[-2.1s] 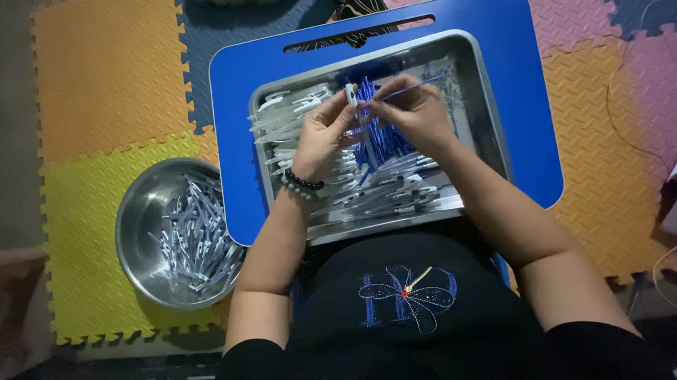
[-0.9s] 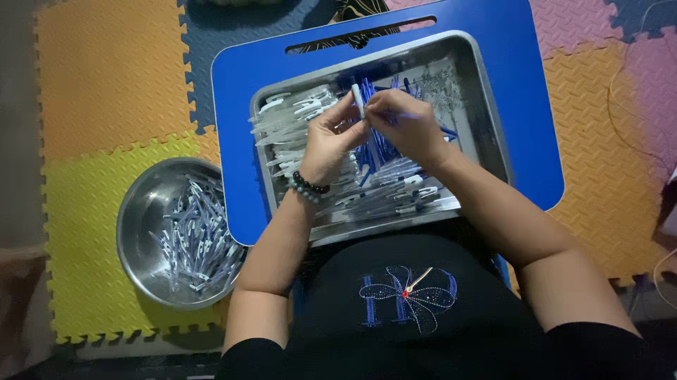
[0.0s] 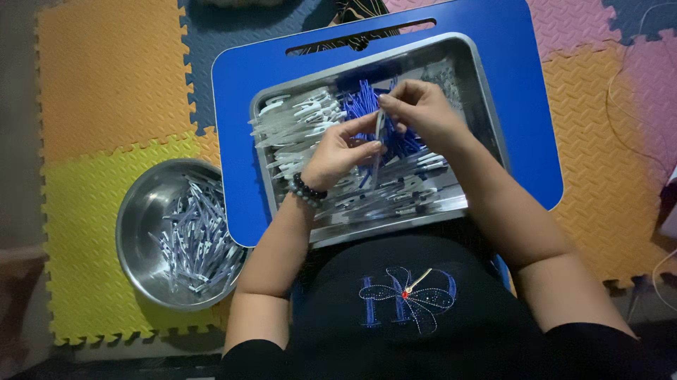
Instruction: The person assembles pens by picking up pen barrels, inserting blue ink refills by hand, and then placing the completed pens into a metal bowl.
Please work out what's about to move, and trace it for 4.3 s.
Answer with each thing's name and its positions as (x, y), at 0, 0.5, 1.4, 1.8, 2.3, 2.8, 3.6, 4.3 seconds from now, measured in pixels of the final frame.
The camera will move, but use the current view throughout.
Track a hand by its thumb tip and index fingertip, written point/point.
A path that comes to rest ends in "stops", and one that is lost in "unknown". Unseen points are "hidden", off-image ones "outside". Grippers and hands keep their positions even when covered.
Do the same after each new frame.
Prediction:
blue ink refill: (392, 87) (422, 74) (422, 66) (380, 112) (394, 81) (441, 55) (424, 59) (403, 96)
clear pen with white clip: (378, 146) (370, 160) (368, 153) (352, 142) (331, 154) hidden hidden hidden
left hand: (381, 144)/(378, 110) (376, 163)/(386, 132) (372, 145)/(373, 106) (365, 125)/(369, 117) (339, 122)/(335, 93) (307, 140)/(308, 136) (335, 208)/(338, 211) (365, 132)/(355, 103)
right hand: (379, 96)/(385, 107) (449, 48)/(436, 46) (418, 65)/(412, 76) (379, 107)/(375, 112) (392, 99)/(392, 92) (446, 65)/(443, 63) (419, 68)/(415, 79) (372, 114)/(378, 105)

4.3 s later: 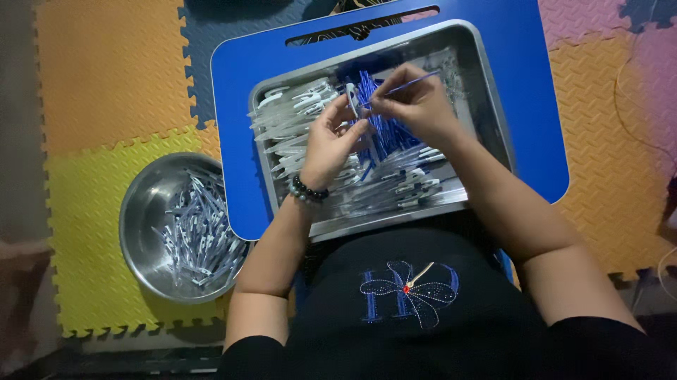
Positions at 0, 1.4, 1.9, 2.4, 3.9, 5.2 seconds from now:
blue ink refill: (405, 85) (393, 127) (387, 91) (397, 81) (378, 104) (457, 42)
clear pen with white clip: (362, 121) (359, 125) (364, 129) (379, 145) (353, 146) (294, 106)
left hand: (367, 123)/(356, 93) (363, 123)/(352, 96) (366, 126)/(355, 98) (382, 150)/(380, 119) (363, 130)/(369, 122) (300, 121)/(296, 93)
right hand: (373, 104)/(379, 95) (357, 116)/(367, 122) (373, 107)/(379, 83) (381, 90)/(384, 96) (380, 102)/(370, 99) (438, 68)/(434, 38)

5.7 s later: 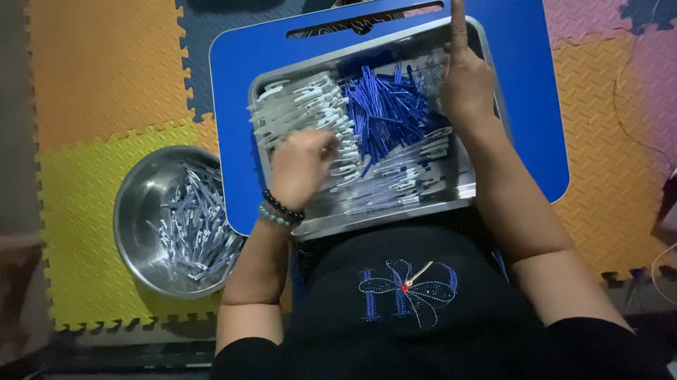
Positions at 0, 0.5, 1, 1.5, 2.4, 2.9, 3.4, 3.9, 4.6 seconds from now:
blue ink refill: (432, 45) (407, 52) (426, 49) (400, 85) (396, 104) (399, 107) (385, 86) hidden hidden
clear pen with white clip: hidden hidden (371, 163) (362, 126) (360, 126) (364, 124) (363, 130) (372, 137) (365, 142)
left hand: (334, 147)/(337, 149) (367, 176)/(369, 182) (379, 167)/(378, 169) (369, 126)/(362, 96) (367, 124)/(354, 92) (368, 127)/(358, 98) (368, 131)/(359, 99) (378, 146)/(376, 115) (371, 144)/(369, 106)
right hand: (449, 59)/(462, 6) (411, 71)/(417, 70) (408, 64)/(414, 54) (369, 109)/(371, 97) (359, 118)/(369, 109) (366, 115)/(371, 107) (380, 93)/(380, 84) (380, 90)/(381, 94) (409, 61)/(411, 62)

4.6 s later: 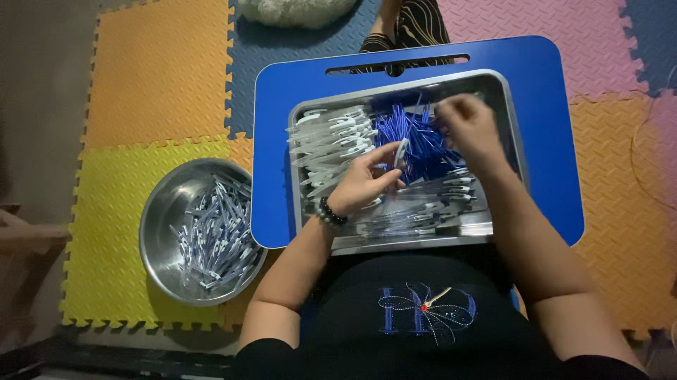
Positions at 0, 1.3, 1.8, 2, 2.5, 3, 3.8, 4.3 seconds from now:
blue ink refill: hidden (401, 146) (473, 93) (479, 94) hidden hidden (432, 115) (429, 127)
clear pen with white clip: (394, 171) (378, 170) (367, 183) hidden hidden hidden hidden hidden
left hand: (399, 174)/(400, 140) (394, 151)/(396, 155) (377, 187)/(387, 162) (354, 200)/(372, 189) (415, 214)/(424, 211) (417, 216)/(420, 214) (392, 148)/(384, 123) (389, 146)/(389, 125)
right hand: (440, 104)/(441, 106) (401, 144)/(402, 145) (469, 102)/(469, 97) (480, 101)/(481, 96) (443, 105)/(444, 105) (435, 115)/(430, 103) (405, 129)/(411, 123) (399, 141)/(406, 130)

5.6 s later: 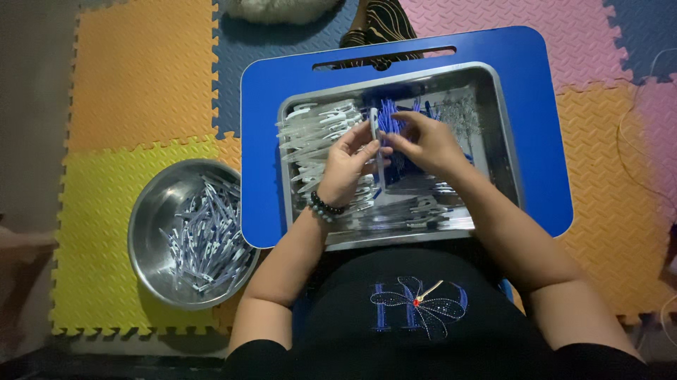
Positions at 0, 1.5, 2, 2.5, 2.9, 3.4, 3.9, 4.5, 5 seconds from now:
blue ink refill: (407, 122) (414, 108) (409, 124) (395, 136) (452, 84) (450, 95) (445, 97) (458, 82) (458, 79)
clear pen with white clip: (378, 147) (392, 166) (374, 163) (369, 158) (331, 134) hidden hidden hidden hidden
pile of clear and white pens: (312, 146) (312, 146) (312, 146) (312, 146) (312, 146) (329, 157) (327, 157) (328, 143) (328, 143)
left hand: (378, 140)/(375, 119) (392, 163)/(392, 135) (385, 146)/(386, 143) (381, 143)/(376, 149) (335, 140)/(333, 130) (348, 143)/(335, 111) (369, 151)/(352, 115) (382, 167)/(421, 153) (400, 208)/(403, 209)
right hand: (388, 135)/(391, 116) (405, 114)/(400, 122) (408, 113)/(404, 126) (393, 132)/(393, 138) (447, 94)/(447, 92) (443, 95)/(446, 94) (441, 100)/(440, 95) (451, 82)/(444, 93) (435, 92)/(436, 86)

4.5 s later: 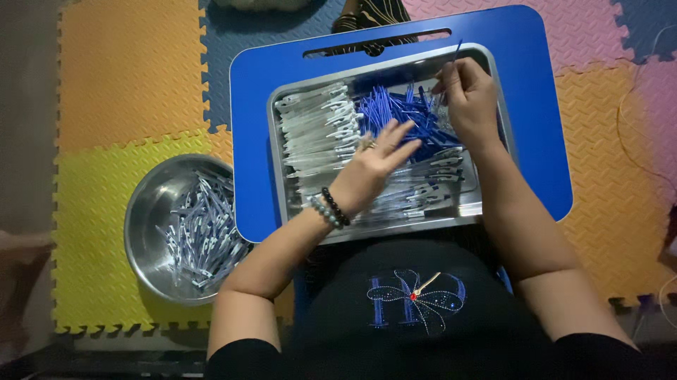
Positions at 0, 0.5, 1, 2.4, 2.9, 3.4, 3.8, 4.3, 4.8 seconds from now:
blue ink refill: (453, 65) (453, 62) (466, 55) (437, 94) (427, 103) (388, 105) (380, 122) (422, 79) hidden
clear pen with white clip: hidden hidden hidden (385, 131) (385, 130) (352, 133) (360, 129) (384, 134) (407, 154)
left hand: (377, 157)/(416, 142) (397, 198)/(400, 199) (395, 191)/(397, 195) (392, 138)/(394, 117) (387, 135)/(388, 110) (356, 130)/(351, 110) (365, 125)/(360, 113) (384, 131)/(379, 111) (412, 151)/(413, 125)
right hand: (445, 65)/(439, 77) (429, 77)/(430, 70) (437, 73)/(440, 68) (395, 109)/(405, 99) (387, 122)/(392, 109) (357, 123)/(363, 113) (364, 118)/(368, 111) (405, 119)/(416, 72) (410, 104)/(410, 111)

